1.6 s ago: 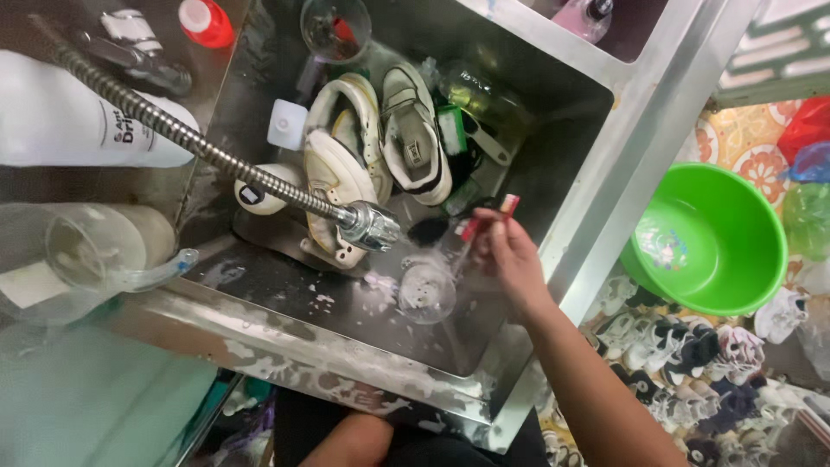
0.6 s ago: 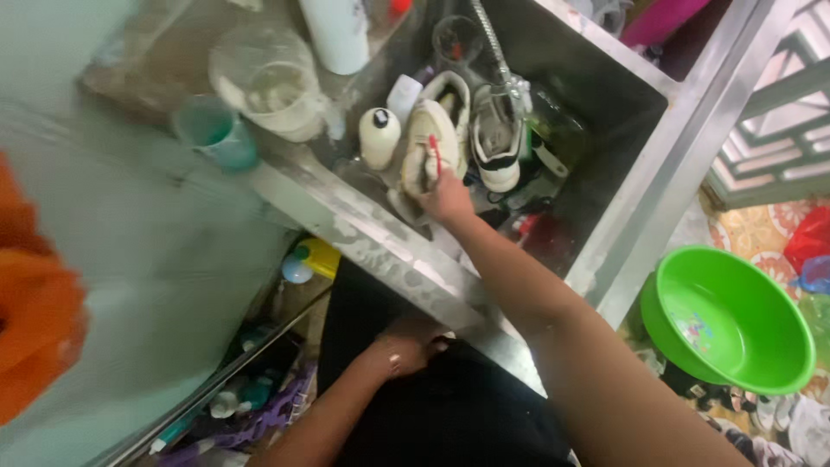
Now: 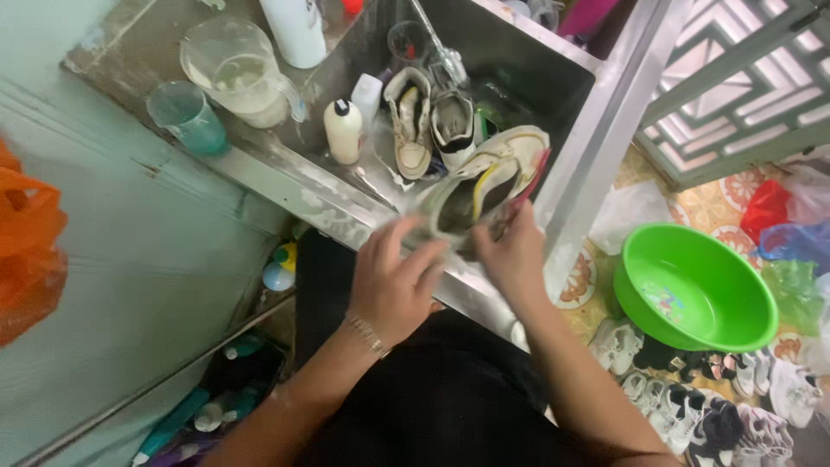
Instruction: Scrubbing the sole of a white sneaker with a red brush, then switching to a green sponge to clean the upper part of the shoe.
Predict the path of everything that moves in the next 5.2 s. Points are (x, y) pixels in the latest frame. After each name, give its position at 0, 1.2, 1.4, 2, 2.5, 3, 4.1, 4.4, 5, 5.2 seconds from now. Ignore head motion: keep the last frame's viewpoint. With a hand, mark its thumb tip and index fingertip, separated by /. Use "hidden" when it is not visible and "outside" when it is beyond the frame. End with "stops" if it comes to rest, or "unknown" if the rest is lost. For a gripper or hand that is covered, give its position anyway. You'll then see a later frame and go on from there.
red toothbrush: (525, 192) (491, 183) (472, 186) (451, 217) (509, 190) (519, 173) outside outside outside outside
white sneaker with yellow trim: (477, 189) (369, 225) (366, 226) (385, 217) (407, 237) (402, 241) stops
left hand: (442, 262)/(444, 248) (331, 187)/(333, 205) (328, 173)/(337, 195) (362, 194)/(371, 198) (412, 216)/(393, 220) (385, 210)/(391, 231) (379, 213)/(391, 234) (379, 211)/(396, 228) (377, 214)/(383, 251) (371, 210)/(387, 246)
right hand: (482, 232)/(504, 221) (499, 212)/(484, 204) (456, 229)/(456, 224) (398, 262)/(425, 250) (458, 216)/(481, 216) (498, 188)/(495, 199) outside outside outside outside

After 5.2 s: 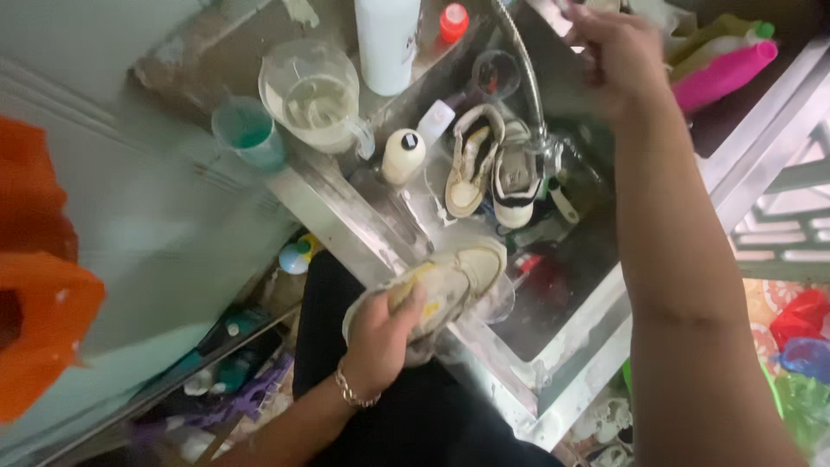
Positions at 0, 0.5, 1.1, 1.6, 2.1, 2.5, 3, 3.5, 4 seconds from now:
red toothbrush: (560, 10) (484, 273) (485, 272) (441, 304) (467, 288) (439, 313) (458, 290) (463, 301) (458, 312)
white sneaker with yellow trim: (433, 293) (442, 282) (452, 280) stops
left hand: (421, 290)/(427, 330) (423, 264)/(434, 275) (436, 295)/(439, 272) (437, 318)/(448, 277) (444, 344)/(451, 284) (435, 336)/(452, 291) (439, 342)/(453, 281) (441, 346)/(454, 283) (436, 339)/(450, 283)
right hand: (569, 9)/(575, 39) (500, 309)/(502, 288) (500, 301)/(501, 290) (462, 332)/(467, 319) (485, 313)/(487, 311) (461, 332)/(464, 325) (477, 313)/(482, 310) (482, 320)/(486, 317) (478, 331)/(480, 332)

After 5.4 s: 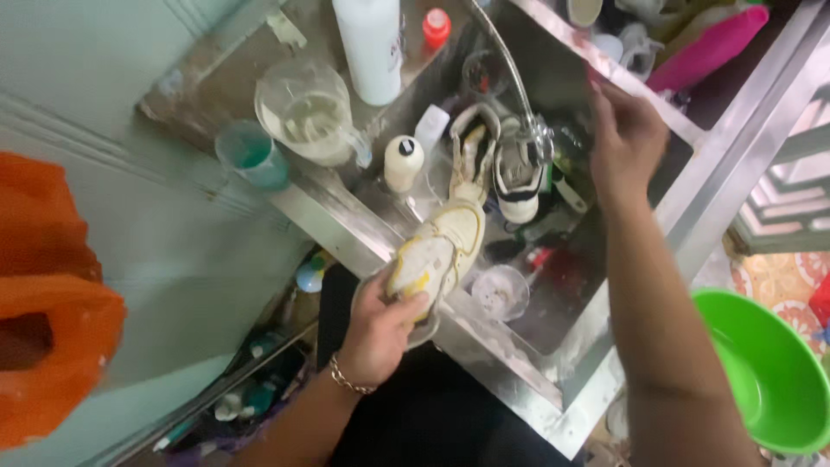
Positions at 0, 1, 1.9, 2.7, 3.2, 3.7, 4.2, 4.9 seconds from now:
red toothbrush: (590, 71) (459, 15) hidden (467, 283) (438, 302) (482, 267) (467, 274) (488, 243)
left hand: (430, 300)/(433, 261) (432, 304)/(423, 264) (421, 298)/(418, 258) (401, 259)/(418, 242) stops
right hand: (599, 92)/(599, 92) (477, 10)/(471, 16) (609, 66)/(652, 115) (481, 304)/(484, 298) (465, 320)/(465, 308) (499, 288)/(500, 282) (487, 298)/(489, 296) (510, 262)/(510, 272)

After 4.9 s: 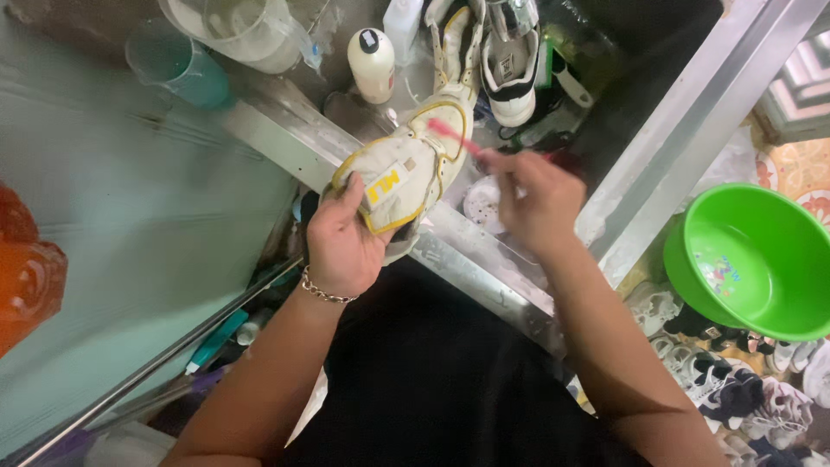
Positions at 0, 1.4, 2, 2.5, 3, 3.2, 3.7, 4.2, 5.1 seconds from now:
red toothbrush: (464, 143) (625, 21) outside outside outside (552, 22) (477, 201) (486, 190) (466, 181)
white sneaker with yellow trim: (402, 171) (402, 175) (401, 188) (401, 197) (393, 185) (393, 154) (405, 131) (414, 130) (418, 136)
left hand: (356, 171)/(380, 150) (430, 248)/(397, 219) (398, 258)/(327, 204) (399, 257)/(361, 220) (392, 226)/(358, 194) (391, 213)/(356, 176) (400, 183)/(384, 156) (395, 185)/(396, 164) (403, 186)/(383, 156)
right hand: (490, 163)/(490, 175) (626, 76)/(629, 62) outside outside unknown

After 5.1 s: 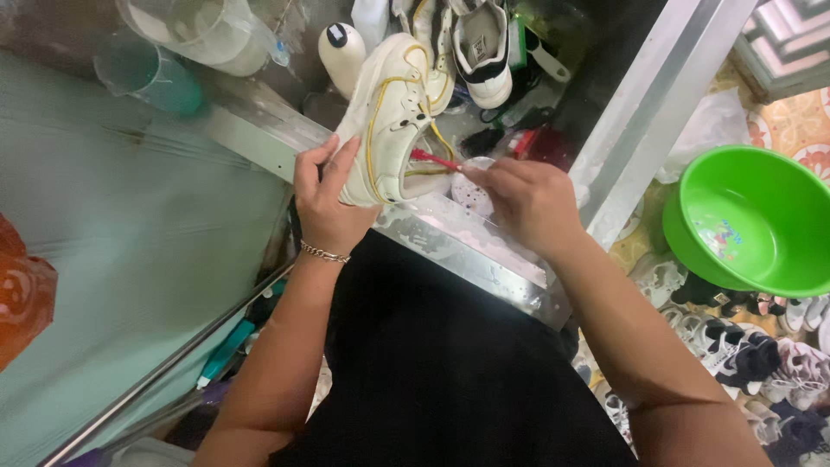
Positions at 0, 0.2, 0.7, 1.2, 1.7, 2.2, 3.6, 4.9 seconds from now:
red toothbrush: (441, 161) (466, 120) (497, 113) outside outside outside (460, 148) outside
white sneaker with yellow trim: (389, 121) (395, 119) (370, 140) (327, 160) (334, 182) (341, 166) (360, 149) (330, 179)
left hand: (381, 173)/(356, 143) (381, 174)/(355, 140) (357, 195)/(311, 161) (360, 227)/(294, 201) (370, 255)/(297, 205) (359, 229)/(293, 188) (365, 206)/(313, 170) (364, 247)/(294, 202)
right hand: (486, 176)/(473, 176) (503, 149)/(491, 147) (533, 140)/(525, 138) outside outside outside (501, 181)/(485, 178) outside

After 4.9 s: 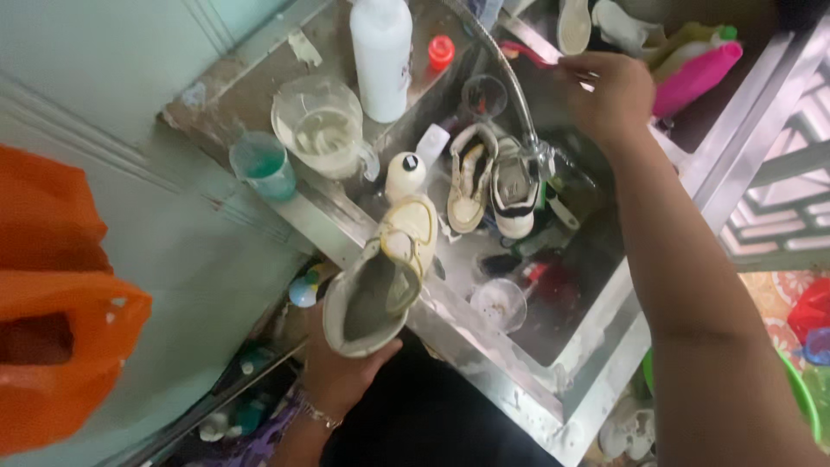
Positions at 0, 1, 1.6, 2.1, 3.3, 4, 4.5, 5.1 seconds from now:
red toothbrush: (534, 57) (488, 14) (571, 270) (547, 312) (577, 281) (376, 96) (405, 89) (482, 58)
white sneaker with yellow trim: (381, 276) (377, 280) (427, 266) (467, 294) (445, 303) (379, 287) (361, 287) (359, 295)
clear plastic pitcher: (319, 126) (319, 126) (319, 126) (319, 126) (319, 126) (328, 124) (347, 111) (346, 118)
left hand: (399, 345)/(342, 290) (360, 280)/(348, 276) (431, 300)/(392, 259) (450, 316)/(412, 238) (404, 287)/(401, 281) (327, 277)/(309, 274) (315, 274)/(299, 271) (313, 284)/(285, 272)
right hand: (561, 72)/(559, 62) (507, 16)/(504, 14) (604, 293)/(600, 295) (605, 339)/(587, 333) (596, 320)/(591, 311) (349, 162)/(367, 137) (367, 151)/(384, 116) (425, 82)/(455, 77)

